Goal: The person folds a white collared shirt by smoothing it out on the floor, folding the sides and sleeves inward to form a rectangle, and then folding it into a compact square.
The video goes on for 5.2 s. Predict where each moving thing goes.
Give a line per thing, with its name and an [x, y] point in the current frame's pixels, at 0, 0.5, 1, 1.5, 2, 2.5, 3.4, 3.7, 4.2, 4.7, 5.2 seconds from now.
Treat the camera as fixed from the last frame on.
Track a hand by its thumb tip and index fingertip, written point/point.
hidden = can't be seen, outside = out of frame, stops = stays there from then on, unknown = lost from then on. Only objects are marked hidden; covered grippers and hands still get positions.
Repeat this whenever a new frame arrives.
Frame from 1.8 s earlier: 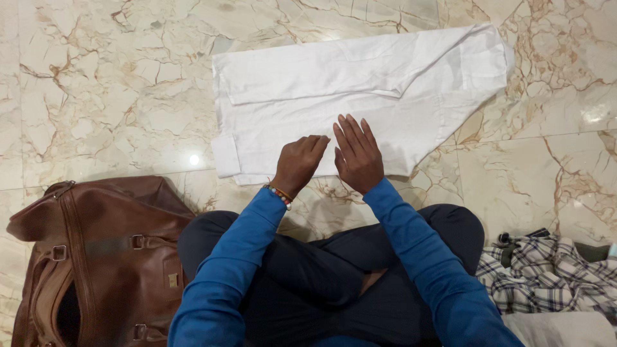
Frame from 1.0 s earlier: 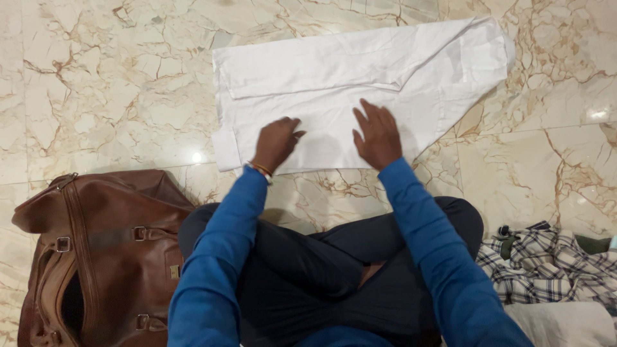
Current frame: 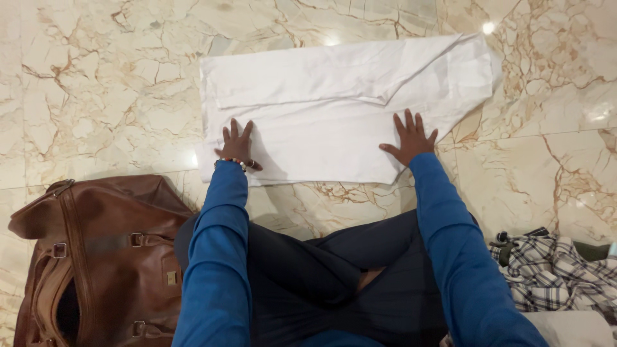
left hand: [261, 172]/[251, 122] [206, 156]/[195, 138] [210, 155]/[191, 147] [190, 140]/[182, 139] [293, 127]/[295, 127] [290, 158]/[291, 142] [305, 163]/[304, 131] [304, 174]/[300, 125] [303, 178]/[297, 122] [298, 159]/[278, 113] [280, 154]/[250, 103]
right hand: [380, 147]/[397, 115] [373, 158]/[382, 133] [356, 165]/[359, 134] [351, 165]/[353, 138] [376, 121]/[358, 131] [360, 142]/[363, 141] [404, 127]/[407, 123] [325, 148]/[323, 131] [338, 146]/[346, 116] [380, 124]/[399, 102] [379, 119]/[398, 96]

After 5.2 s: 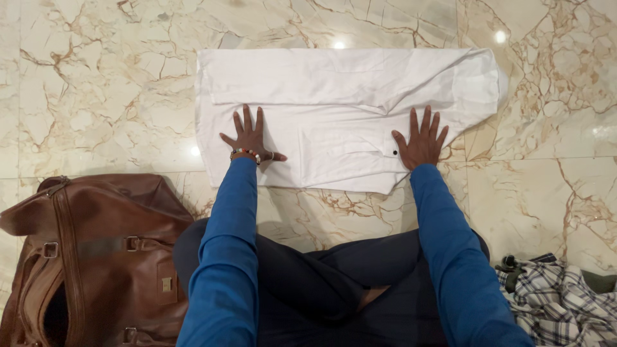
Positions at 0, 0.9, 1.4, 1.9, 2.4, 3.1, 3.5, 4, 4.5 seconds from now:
white collared shirt: [341, 117] [341, 117] [341, 117] [341, 117] [345, 124] [344, 124] [344, 124] [345, 120] [345, 131]
left hand: [287, 163]/[259, 107] [312, 175]/[313, 147] [251, 187]/[251, 171] [247, 203]/[245, 181] [231, 200]/[237, 188] [214, 192]/[216, 184] [213, 182]/[217, 176] [211, 188]/[216, 182] [204, 199]/[210, 194]
right hand: [393, 133]/[413, 110] [351, 170]/[352, 145] [413, 180]/[404, 164] [401, 189]/[387, 158] [398, 181]/[385, 158] [399, 188]/[387, 161] [398, 172]/[387, 156] [404, 172]/[396, 154] [412, 181]/[398, 167]

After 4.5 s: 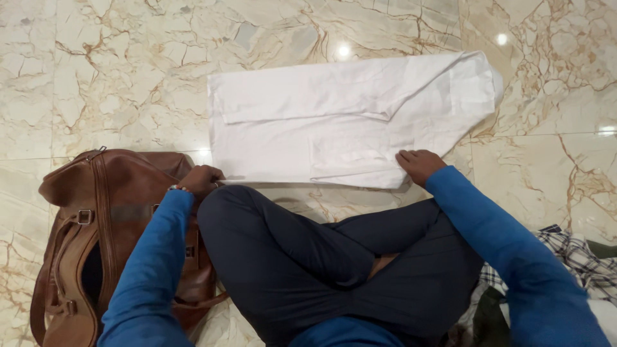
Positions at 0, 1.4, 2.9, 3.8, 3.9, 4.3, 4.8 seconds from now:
white collared shirt: [347, 121] [350, 122] [353, 129] [352, 132] [352, 132] [362, 141] [352, 122]
left hand: [217, 183]/[223, 179] [225, 112]/[220, 111] [267, 144]/[254, 115] [267, 146]/[246, 114] [266, 147]/[246, 114] [245, 145]/[249, 131] [247, 126]/[243, 112]
right hand: [411, 167]/[398, 154] [400, 101]/[407, 101] [276, 147]/[276, 120] [429, 111]/[453, 93] [432, 111]/[455, 95] [389, 159]/[405, 159] [385, 128]/[407, 116]

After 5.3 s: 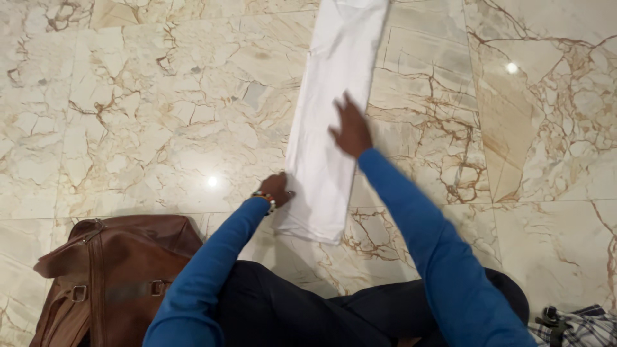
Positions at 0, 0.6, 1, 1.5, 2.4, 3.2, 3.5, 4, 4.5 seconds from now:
white collared shirt: [333, 111] [338, 118] [341, 116] [348, 133] [350, 141] [352, 129] [353, 128] [356, 134] [357, 136]
left hand: [294, 193]/[282, 179] [327, 221]/[314, 205] [338, 232]/[331, 227] [333, 211]/[337, 199] [344, 216]/[343, 211] [332, 200]/[324, 208] [322, 204]/[315, 206] [363, 242]/[353, 219] [376, 258]/[362, 215]
right hand: [332, 129]/[337, 102] [345, 263]/[351, 218] [348, 241]/[345, 216] [359, 251]/[347, 237] [373, 254]/[359, 238] [387, 202]/[397, 199] [391, 209]/[398, 208] [392, 207]/[391, 207] [350, 200]/[357, 169]

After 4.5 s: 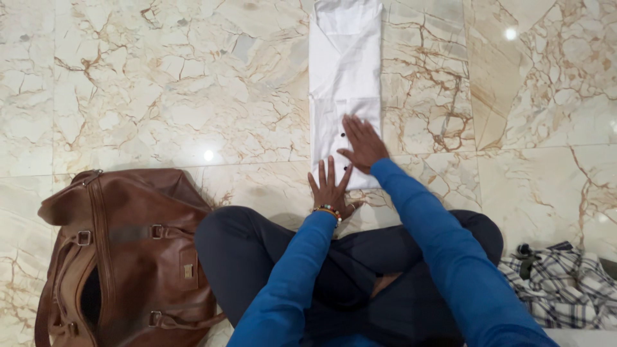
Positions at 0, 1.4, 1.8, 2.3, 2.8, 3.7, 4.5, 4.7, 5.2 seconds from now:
left hand: [362, 206]/[349, 165] [368, 202]/[355, 163] [368, 205]/[355, 163] [366, 204]/[355, 162] [367, 206]/[356, 164] [320, 145]/[325, 144] [295, 121]/[298, 121] [288, 128]/[287, 128] [307, 126]/[307, 127]
right hand: [337, 150]/[344, 120] [313, 140]/[307, 114] [332, 153]/[324, 121] [336, 115]/[340, 88] [307, 122]/[307, 92] [358, 182]/[358, 163] [356, 176]/[357, 159] [362, 178]/[362, 159] [357, 201]/[355, 174]

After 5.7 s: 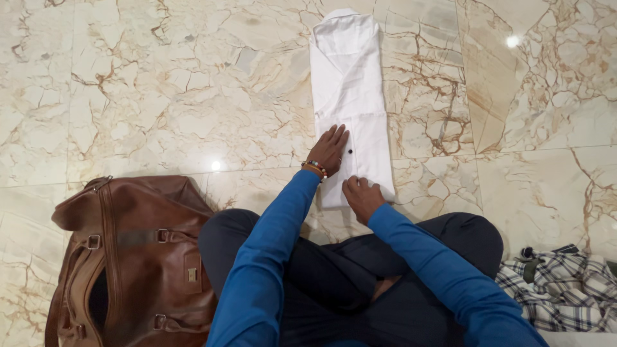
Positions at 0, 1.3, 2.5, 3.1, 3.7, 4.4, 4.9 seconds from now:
white collared shirt: [351, 111] [352, 136] [353, 121] [352, 149] [354, 155] [354, 163] [354, 163]
left hand: [337, 152]/[345, 131] [334, 171]/[341, 166] [326, 142]/[319, 142] [324, 172]/[319, 178] [340, 180]/[327, 166] [363, 205]/[351, 176] [371, 210]/[359, 181]
right hand: [358, 203]/[348, 181] [367, 217]/[357, 208] [378, 125]/[392, 118] [386, 166]/[390, 170] [386, 173]/[393, 176] [349, 177]/[352, 154] [375, 164]/[393, 143]

